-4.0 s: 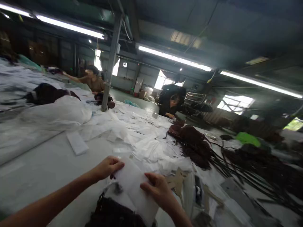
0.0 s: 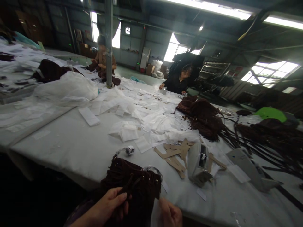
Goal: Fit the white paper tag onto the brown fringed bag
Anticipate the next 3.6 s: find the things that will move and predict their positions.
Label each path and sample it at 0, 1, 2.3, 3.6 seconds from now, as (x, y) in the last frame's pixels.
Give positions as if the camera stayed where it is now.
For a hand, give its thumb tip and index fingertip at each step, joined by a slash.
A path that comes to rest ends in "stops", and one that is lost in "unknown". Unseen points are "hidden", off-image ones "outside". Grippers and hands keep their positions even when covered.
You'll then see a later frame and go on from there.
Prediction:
white paper tag: (156, 213) (138, 186) (130, 193) (128, 189)
brown fringed bag: (133, 188) (120, 187) (131, 184) (130, 178)
left hand: (130, 190)/(130, 198) (137, 191)/(139, 199) (129, 189)/(131, 219) (130, 188)/(132, 192)
right hand: (159, 191)/(160, 210) (141, 161)/(141, 164) unknown

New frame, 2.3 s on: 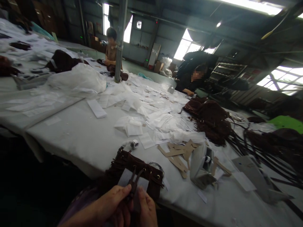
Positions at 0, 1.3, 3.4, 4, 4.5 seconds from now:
white paper tag: (133, 185) (131, 181) (126, 185) (127, 182) (125, 182)
brown fringed bag: (135, 177) (134, 172) (134, 171) (135, 170) (132, 169)
left hand: (133, 181)/(133, 209) (134, 181)/(135, 185) (125, 179)/(129, 179) (123, 180)/(127, 180) (124, 188)/(129, 189)

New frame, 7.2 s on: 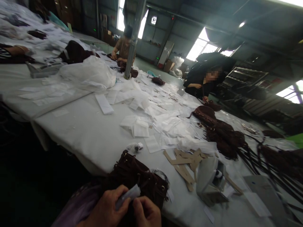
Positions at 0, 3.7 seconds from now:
left hand: (128, 197)/(129, 202) (127, 208)/(128, 204)

